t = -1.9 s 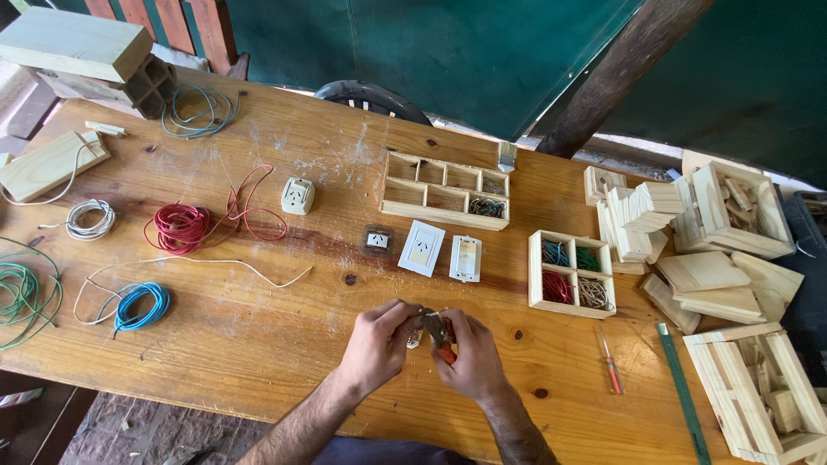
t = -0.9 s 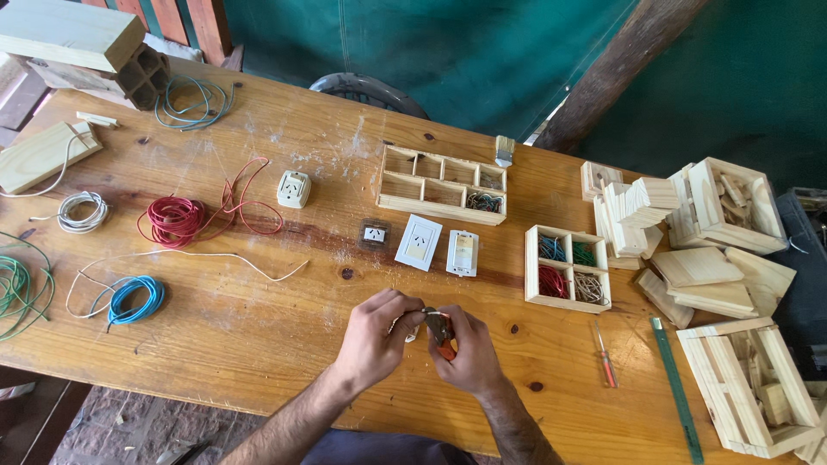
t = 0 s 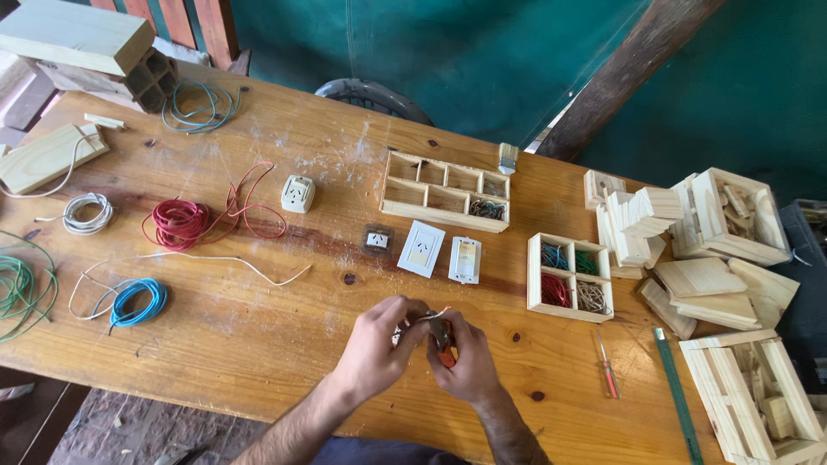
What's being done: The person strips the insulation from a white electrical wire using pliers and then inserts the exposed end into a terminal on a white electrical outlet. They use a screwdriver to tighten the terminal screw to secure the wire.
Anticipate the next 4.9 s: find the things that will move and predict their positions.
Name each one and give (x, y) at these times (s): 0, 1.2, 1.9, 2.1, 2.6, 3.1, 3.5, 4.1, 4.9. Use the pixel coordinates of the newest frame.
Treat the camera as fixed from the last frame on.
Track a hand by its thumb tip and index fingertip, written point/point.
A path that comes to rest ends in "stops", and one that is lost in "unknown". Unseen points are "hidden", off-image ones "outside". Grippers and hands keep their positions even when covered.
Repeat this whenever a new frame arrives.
orange-handled pliers: (443, 342) (479, 329) (414, 342) (407, 348) (400, 363) (414, 359) (432, 347) (422, 332) (461, 220)
short piece of white wire: (425, 319) (426, 317) (393, 309) (381, 316) (375, 330) (381, 328) (386, 315) (349, 293) (341, 291)
left hand: (426, 325)/(425, 323) (426, 321)/(428, 316) (392, 312)/(392, 310) (387, 318)/(387, 317) (382, 329)/(380, 326) (395, 324)/(389, 324) (419, 329)/(394, 307) (360, 295)/(362, 291) (346, 291)/(347, 298)
right hand: (426, 341)/(437, 334) (445, 327)/(443, 319) (392, 341)/(399, 339) (384, 347)/(396, 353) (375, 361)/(379, 365) (390, 358)/(403, 369) (407, 346)/(413, 351) (419, 343)/(424, 345) (459, 232)/(467, 230)

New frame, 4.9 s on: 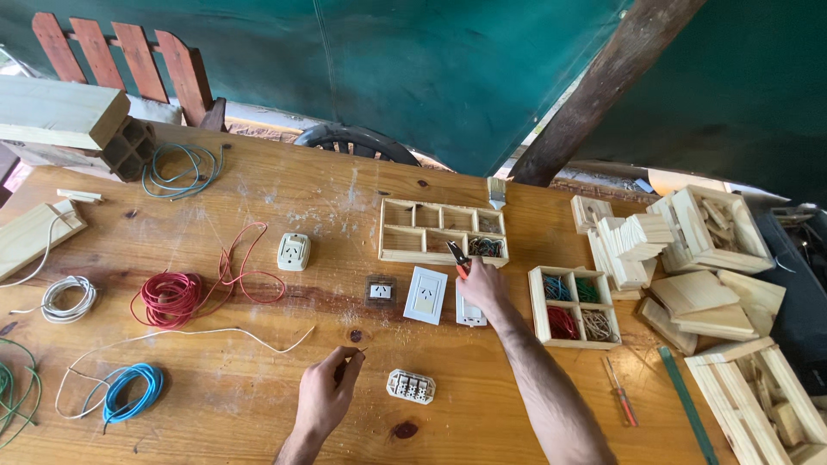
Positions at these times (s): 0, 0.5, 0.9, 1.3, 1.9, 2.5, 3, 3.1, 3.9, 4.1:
orange-handled pliers: (461, 262) (489, 259) (504, 261) (452, 314) (421, 367) (418, 382) (423, 392) stops
short piece of white wire: (353, 358) (358, 356) (358, 357) (373, 340) (380, 346) (381, 358) (393, 363) stops
left hand: (359, 358)/(360, 364) (364, 357)/(364, 362) (366, 359)/(366, 358) (368, 348)/(372, 347) (382, 352)/(381, 356) (380, 367)/(383, 361) (396, 369)/(396, 363) stops
right hand: (461, 274)/(469, 271) (485, 278)/(503, 260) (503, 281)/(524, 262) (453, 329)/(457, 321) (406, 378)/(417, 367) (401, 389)/(417, 389) (404, 397)/(419, 398) stops

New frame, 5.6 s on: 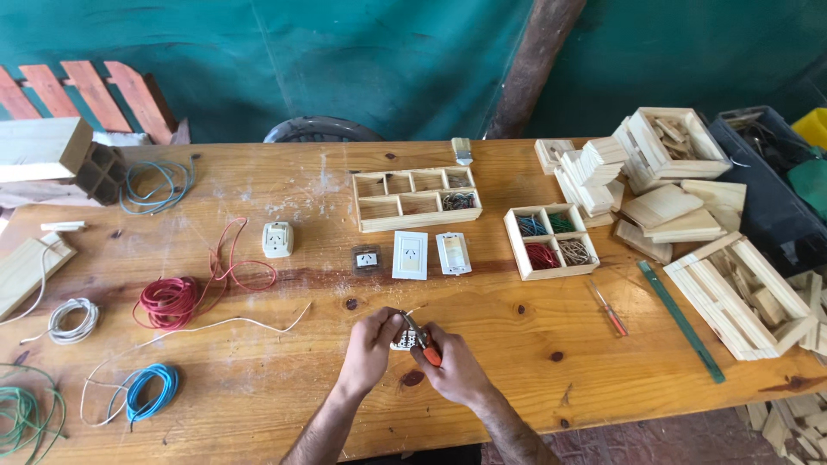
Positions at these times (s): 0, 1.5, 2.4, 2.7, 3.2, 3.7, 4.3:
orange-handled pliers: (425, 345) (412, 343) (410, 336) (406, 338) (409, 339) (405, 343) (416, 357)
short piece of white wire: (403, 316) (386, 320) (384, 314) (385, 311) (388, 318) (392, 320) (392, 344)
left hand: (401, 318)/(406, 327) (386, 319)/(386, 331) (387, 323)/(387, 324) (374, 317)/(378, 313) (380, 322)/(384, 323) (380, 326)/(386, 322) (391, 344)/(384, 363)
right hand: (412, 348)/(421, 350) (394, 349)/(399, 345) (400, 345)/(405, 335) (393, 343)/(403, 340) (395, 343)/(404, 335) (389, 350)/(401, 336) (404, 360)/(404, 334)

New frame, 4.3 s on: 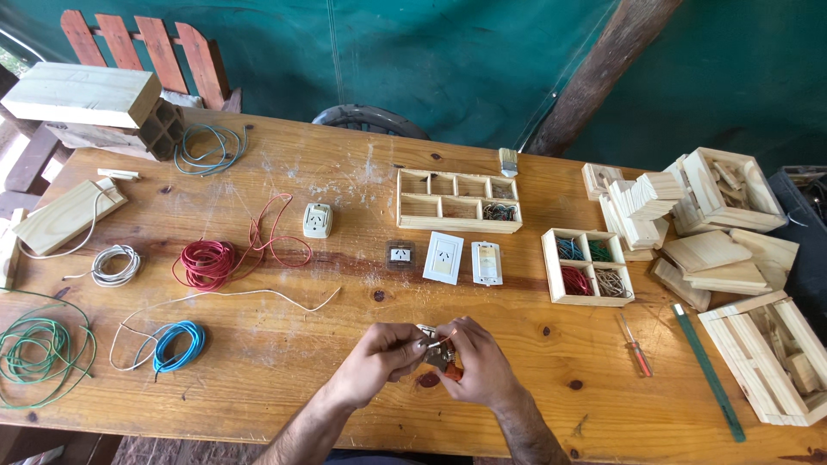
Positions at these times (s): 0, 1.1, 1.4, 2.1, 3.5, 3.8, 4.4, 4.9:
orange-handled pliers: (446, 362) (451, 361) (450, 358) (459, 350) (505, 227) (507, 231) (498, 254) (463, 322)
short piece of white wire: (428, 345) (430, 334) (426, 332) (413, 340) (373, 305) (392, 304) (396, 294) (403, 310)
left hand: (426, 345)/(417, 362) (427, 335)/(430, 354) (422, 332)/(431, 347) (412, 337)/(424, 349) (369, 306)/(381, 321) (387, 306)/(399, 320) (393, 303)/(397, 315) (398, 311)/(404, 311)
right hand: (432, 362)/(437, 336) (426, 368)/(439, 364) (423, 368)/(415, 346) (431, 362)/(432, 353) (501, 249)/(525, 230) (499, 253)/(528, 236) (491, 270)/(502, 268) (442, 328)/(443, 325)

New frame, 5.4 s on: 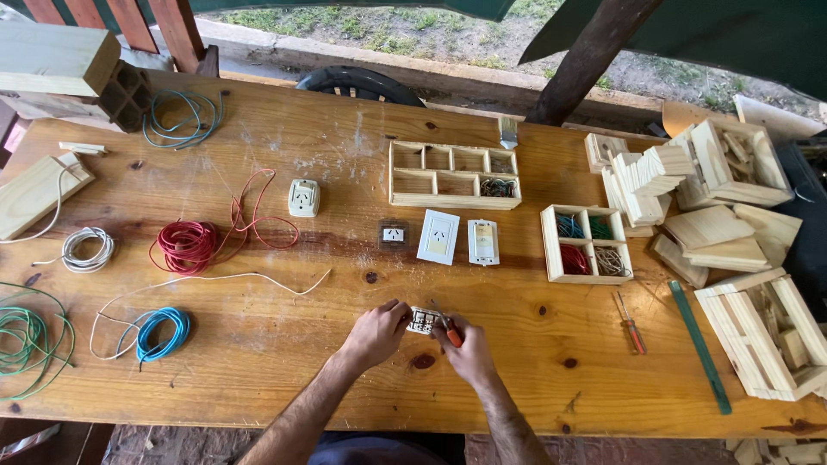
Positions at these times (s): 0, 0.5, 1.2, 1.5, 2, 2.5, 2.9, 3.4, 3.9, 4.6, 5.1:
short piece of white wire: (413, 314) (420, 313) (421, 314) (421, 313) (419, 313) (419, 311) (420, 310) (419, 310) (425, 287) stops
left hand: (409, 316)/(408, 315) (412, 322)/(410, 320) (413, 324)/(412, 321) (412, 326)/(411, 322) (410, 322)/(409, 320) (409, 321)/(408, 319) (411, 321)/(409, 319) (408, 316)/(407, 316) (407, 292)/(410, 296) (412, 297)/(413, 301) (406, 298)/(406, 288)
right hand: (431, 331)/(434, 323) (441, 329)/(446, 328) (442, 329)/(447, 324) (444, 330)/(449, 325) (445, 329)/(448, 327) (444, 328)/(448, 326) (447, 327)/(450, 326) (448, 326)/(454, 327) (429, 336)/(439, 339) (423, 333)/(428, 332) (425, 336)/(430, 335)

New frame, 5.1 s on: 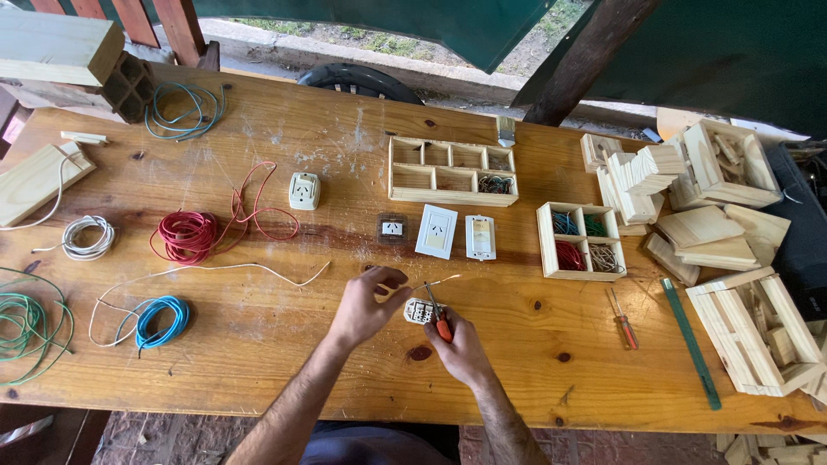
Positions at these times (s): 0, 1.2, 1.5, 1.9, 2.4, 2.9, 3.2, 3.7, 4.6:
orange-handled pliers: (441, 320) (434, 324) (434, 324) (436, 325) (433, 323) (437, 336) (435, 337) (434, 334) (444, 341)
short piece of white wire: (428, 284) (424, 287) (425, 285) (425, 287) (423, 287) (416, 310) (421, 306) (434, 305) (432, 307)
left hand: (406, 288)/(406, 279) (415, 296)/(421, 305) (420, 292)/(413, 290) (414, 292)/(417, 295) (410, 295)/(412, 294) (413, 311)/(409, 326) (417, 311)/(409, 327) (417, 309)/(417, 308) (419, 315)/(411, 328)
right hand: (424, 326)/(428, 326) (420, 329)/(425, 324) (420, 327)/(429, 331) (422, 327)/(429, 329) (419, 327)/(428, 331) (419, 339)/(432, 338) (414, 343)/(426, 336) (412, 346)/(422, 323) (421, 348)/(438, 347)

